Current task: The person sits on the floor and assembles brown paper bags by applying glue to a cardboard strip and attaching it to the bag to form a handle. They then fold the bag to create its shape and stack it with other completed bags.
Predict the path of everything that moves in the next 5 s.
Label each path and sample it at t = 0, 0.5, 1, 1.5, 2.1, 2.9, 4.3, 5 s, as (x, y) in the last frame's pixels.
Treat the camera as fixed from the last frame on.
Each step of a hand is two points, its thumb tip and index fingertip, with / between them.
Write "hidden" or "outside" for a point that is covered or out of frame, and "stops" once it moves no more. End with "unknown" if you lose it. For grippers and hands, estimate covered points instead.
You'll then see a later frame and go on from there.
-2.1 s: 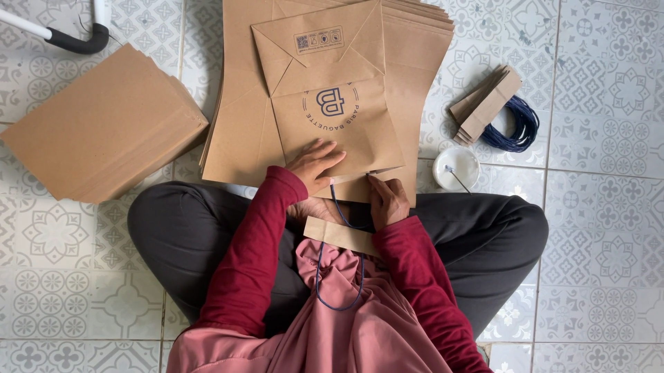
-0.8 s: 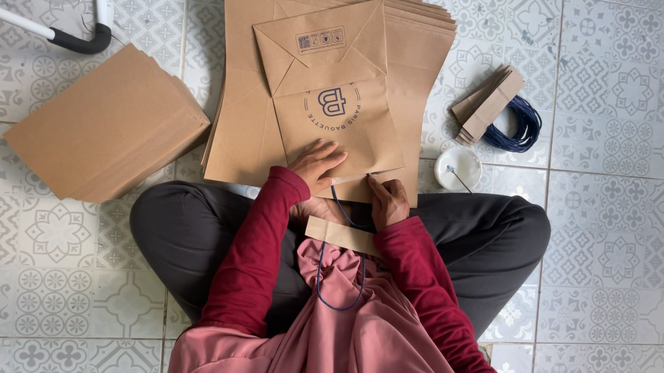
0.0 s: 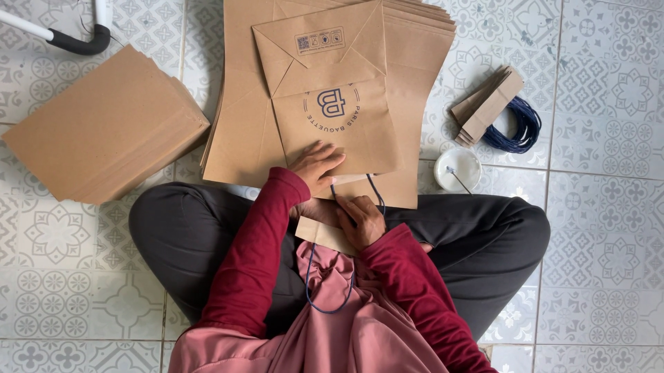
blue cord handle with cardboard strip: (352, 186) (352, 186) (351, 187) (350, 187) (350, 188) (351, 187) (343, 198) hidden
right hand: (340, 210)/(338, 200) (339, 209)/(340, 199) (374, 187)/(371, 179) (374, 187)/(369, 179) (366, 188)/(365, 180) (336, 209)/(335, 195) (353, 175)/(355, 156) (334, 188)/(338, 160)

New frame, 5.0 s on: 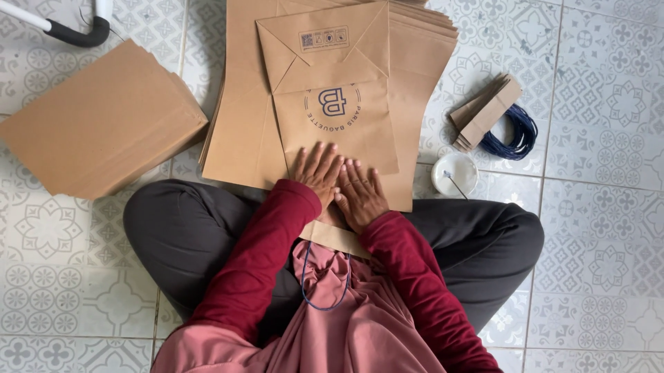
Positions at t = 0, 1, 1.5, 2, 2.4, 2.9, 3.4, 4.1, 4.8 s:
blue cord handle with cardboard strip: (333, 240) (333, 240) (333, 240) (324, 259) (401, 231) (383, 217) (374, 197) (371, 198) (367, 202)
thin glue applicator stick: (456, 186) (456, 186) (456, 186) (456, 186) (456, 186) (451, 187) (453, 185) (450, 188) (417, 195)
left hand: (337, 189)/(342, 159) (335, 156)/(340, 129) (340, 153)/(345, 129) (345, 171)/(361, 150) (369, 210)/(379, 195) (370, 190)/(378, 168) (373, 201)/(384, 195) (375, 205)/(390, 186) (372, 210)/(393, 189)
right hand: (333, 195)/(337, 167) (343, 155)/(352, 125) (343, 165)/(346, 127) (331, 240)/(329, 219) (394, 212)/(414, 181) (459, 190)/(460, 186) (458, 189)/(459, 187) (457, 192)/(457, 191) (427, 205)/(426, 204)

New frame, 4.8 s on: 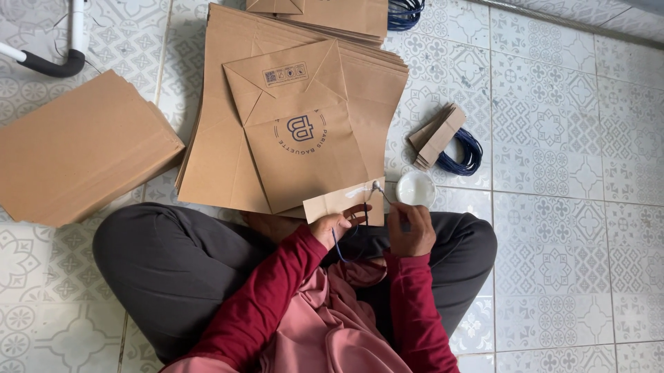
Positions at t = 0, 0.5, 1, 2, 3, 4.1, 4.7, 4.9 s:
thin glue applicator stick: (385, 197) (356, 204) (351, 204) (386, 200) (367, 209) (375, 203) (339, 210) (367, 197)
right hand: (395, 208)/(393, 207) (365, 214)/(366, 213) (359, 213)/(359, 211) (396, 211)/(394, 212) (378, 215)/(376, 215) (386, 210)/(383, 210) (351, 217)/(347, 215) (380, 210)/(376, 209)

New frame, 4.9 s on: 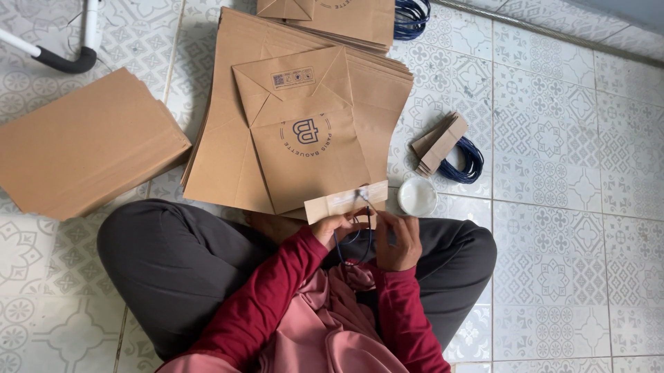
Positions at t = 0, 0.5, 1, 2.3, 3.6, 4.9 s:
thin glue applicator stick: (369, 203) (334, 216) (336, 214) (353, 210) (356, 217) (345, 219)
left hand: (354, 220)/(367, 201) (358, 217)/(367, 214) (364, 218)/(374, 208) (371, 228)/(372, 210) (361, 234)/(368, 209) (361, 236)/(366, 212)
right hand: (382, 216)/(379, 215) (344, 223)/(342, 220) (345, 222)/(344, 220) (367, 219)/(365, 219) (372, 220)/(370, 221) (365, 219)/(360, 223)

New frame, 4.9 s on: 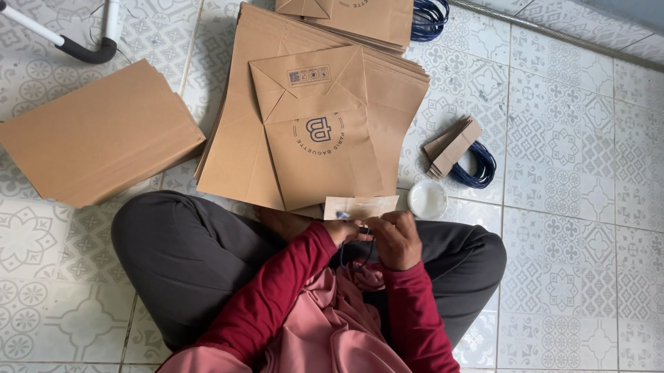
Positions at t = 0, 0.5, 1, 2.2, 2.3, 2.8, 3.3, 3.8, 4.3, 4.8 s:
thin glue applicator stick: (354, 219) (359, 218) (382, 214) (382, 206) (393, 207) (357, 211) (372, 208) (340, 215) (384, 207) (394, 202)
left hand: (367, 237)/(373, 212) (367, 233)/(372, 215) (370, 237)/(376, 218) (362, 232)/(381, 205) (364, 234)/(379, 199) (360, 227)/(361, 232) (362, 230)/(379, 212) (367, 230)/(371, 225) (363, 231)/(377, 199) (360, 224)/(371, 187)
right hand: (374, 220)/(369, 223) (372, 221)/(370, 222) (396, 220)/(393, 220) (397, 215)/(395, 213) (405, 216)/(404, 214) (371, 217)/(369, 218) (387, 218)/(384, 218) (353, 221)/(352, 222) (394, 216)/(394, 215) (402, 212)/(402, 211)

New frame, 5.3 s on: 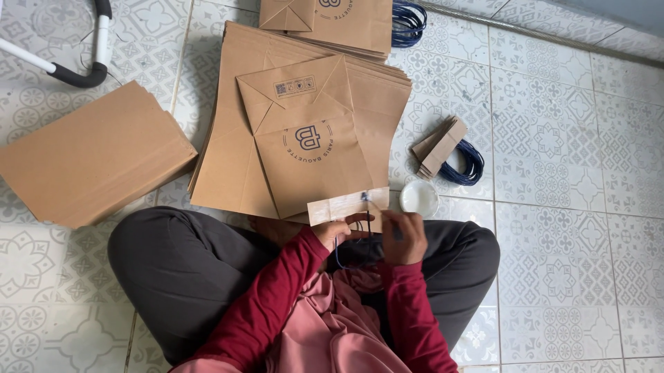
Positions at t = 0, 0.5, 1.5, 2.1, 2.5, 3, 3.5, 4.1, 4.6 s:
blue cord handle with cardboard strip: (349, 206) (345, 204) (416, 181) (336, 191) (329, 186) (328, 193) (326, 195) (328, 204) (328, 195)
thin glue applicator stick: (375, 206) (420, 205) stops
left hand: (352, 232)/(365, 202) (348, 231)/(361, 191) (315, 194)/(317, 177) (308, 169)/(307, 175) (310, 174)/(310, 180) (313, 186)/(310, 187) (312, 190)/(312, 187) (311, 199)/(320, 191) (304, 192)/(312, 184)
right hand: (387, 217)/(385, 213) (429, 204)/(435, 199) (432, 210)/(433, 212) (359, 217)/(360, 217) (352, 206)/(353, 204) (348, 204)/(348, 201) (348, 204)/(349, 201) (348, 206)/(347, 200) (352, 193)/(353, 186)

